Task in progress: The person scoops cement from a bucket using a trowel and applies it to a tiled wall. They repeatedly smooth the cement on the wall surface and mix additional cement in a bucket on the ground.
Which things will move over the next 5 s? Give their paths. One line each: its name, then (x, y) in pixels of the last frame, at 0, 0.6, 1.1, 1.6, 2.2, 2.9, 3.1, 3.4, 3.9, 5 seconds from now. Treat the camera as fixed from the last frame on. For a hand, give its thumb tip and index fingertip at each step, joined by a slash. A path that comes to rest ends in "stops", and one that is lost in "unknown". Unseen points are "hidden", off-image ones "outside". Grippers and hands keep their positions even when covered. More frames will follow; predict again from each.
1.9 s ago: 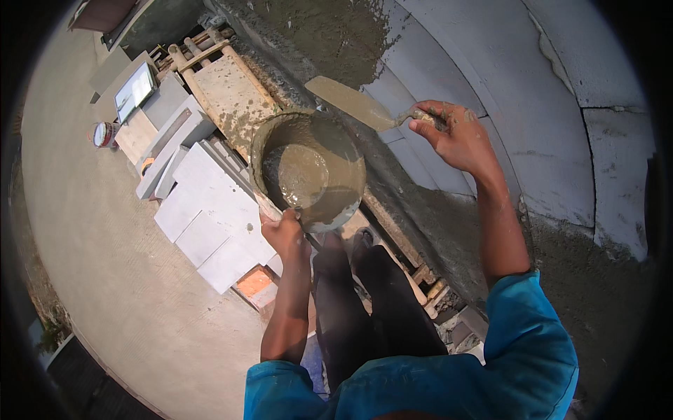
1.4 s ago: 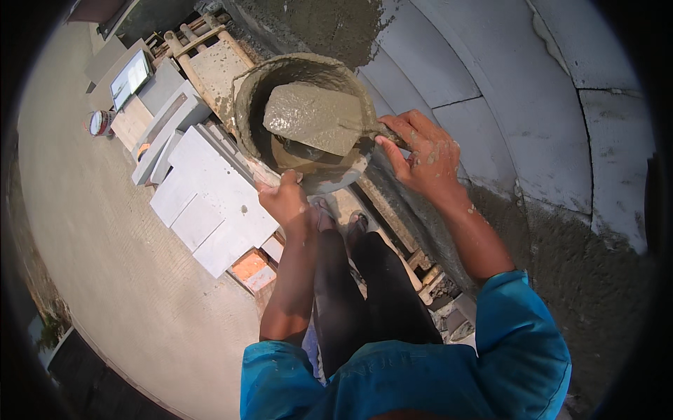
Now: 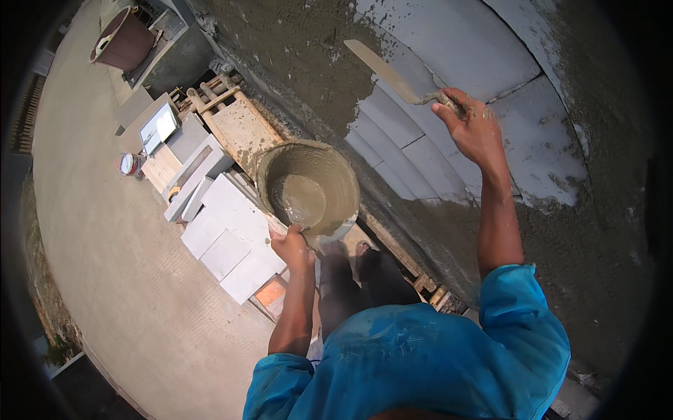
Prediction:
cement bucket: (307, 191) (326, 170) (330, 184) (314, 157) (337, 171) (305, 184) (314, 187) (343, 162) (312, 178) (346, 195)
metal trowel with wooden handle: (395, 82) (349, 161) (381, 139) (350, 143) (358, 177) outside (468, 33) (371, 179) outside hidden
left hand: (298, 225)/(276, 214) (320, 214)/(293, 201) (319, 230)/(290, 216) (308, 208)/(279, 194) (324, 224)/(294, 204) (293, 236)/(265, 216) (297, 234)/(271, 211) (339, 224)/(301, 201) (297, 227)/(267, 204) (330, 246)/(296, 221)
right hand: (434, 105)/(441, 99) (401, 171)/(404, 152) (428, 148)/(427, 128) (403, 156)/(408, 135) (407, 181)/(407, 159) (497, 11)/(486, 19) (525, 107)/(523, 92) (406, 196)/(399, 173) (507, 34)/(473, 19) unknown

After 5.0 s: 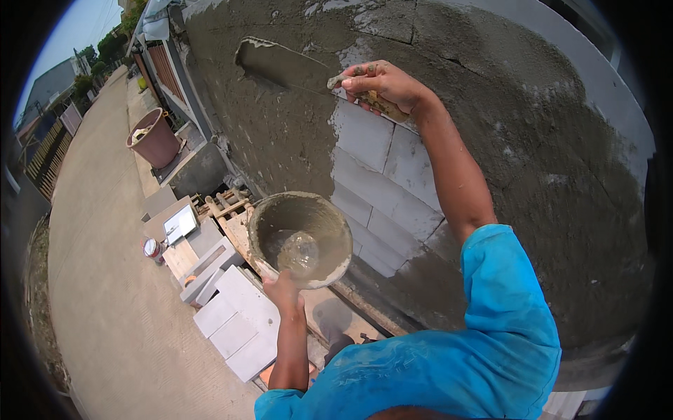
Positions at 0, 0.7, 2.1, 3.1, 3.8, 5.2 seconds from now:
cement bucket: (300, 239) (334, 234) (315, 270) (326, 246) (325, 277) (322, 291)
metal trowel with wooden handle: (301, 71) (350, 233) (315, 210) (349, 249) (471, 102) (391, 147)
left hand: (291, 270)/(273, 260) (330, 274)/(303, 268) (314, 304)/(289, 299) (332, 289)/(296, 282) (318, 310)/(295, 301) (314, 318)/(299, 314)
right hand: (347, 79)/(346, 84) (379, 241)/(378, 227) (368, 206)/(363, 190) (371, 254)/(371, 243) (495, 139)/(492, 130) (419, 170)/(421, 154)

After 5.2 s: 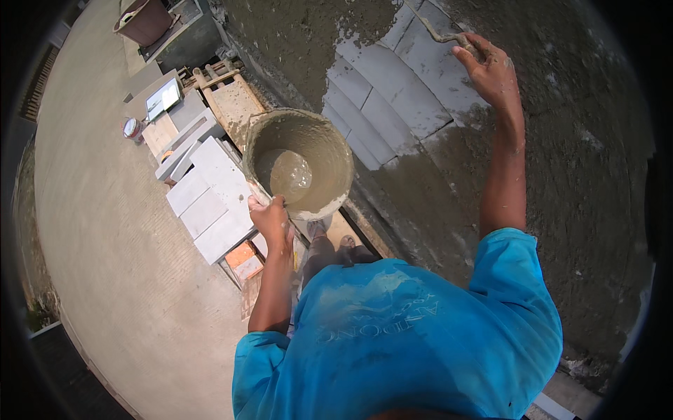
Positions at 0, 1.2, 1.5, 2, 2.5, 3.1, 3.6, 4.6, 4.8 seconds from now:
cement bucket: (298, 164) (280, 150) (288, 153) (338, 126) (329, 135) (336, 152) (349, 129) (354, 138) (358, 138)
metal trowel with wooden handle: (421, 19) (301, 90) (455, 3) (365, 140) (350, 119) (378, 122) (396, 155) (356, 128) (358, 150)
left hand: (282, 195)/(267, 187) (267, 179)/(252, 179) (274, 183)/(261, 184) (341, 185)/(326, 182) (305, 163)/(289, 158) (314, 188)/(300, 183) (331, 174)/(317, 163) (326, 169)/(317, 149) (332, 172)/(321, 152)
right hand: (449, 53)/(453, 40) (357, 96)/(354, 82) (477, 32)/(480, 28) (376, 148)/(380, 134) (396, 138)/(398, 118) (427, 138)/(430, 124) (427, 165)/(428, 158) (381, 156)/(376, 141) (390, 169)/(384, 157)

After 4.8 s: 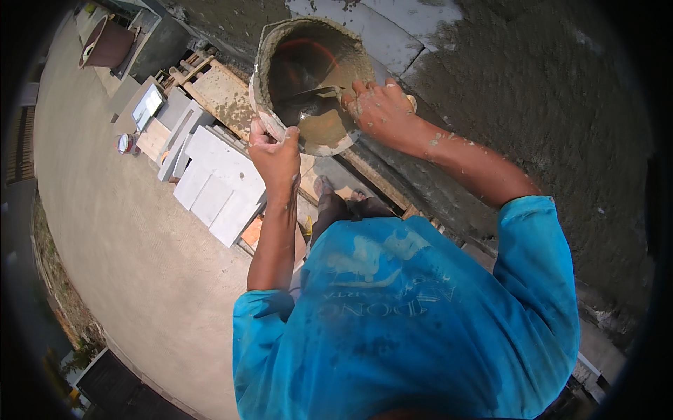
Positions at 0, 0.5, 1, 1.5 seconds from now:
cement bucket: (313, 86) (310, 82) (306, 90) (266, 121)
metal trowel with wooden handle: (321, 99) (340, 75) (321, 88) (279, 49)
left hand: (295, 128)/(279, 110) (309, 131)/(288, 118) (317, 144)/(293, 140) (263, 164)/(247, 168)
right hand: (360, 110)/(352, 100) (380, 77)/(383, 60) (364, 96)/(362, 80) (355, 34)/(353, 37)

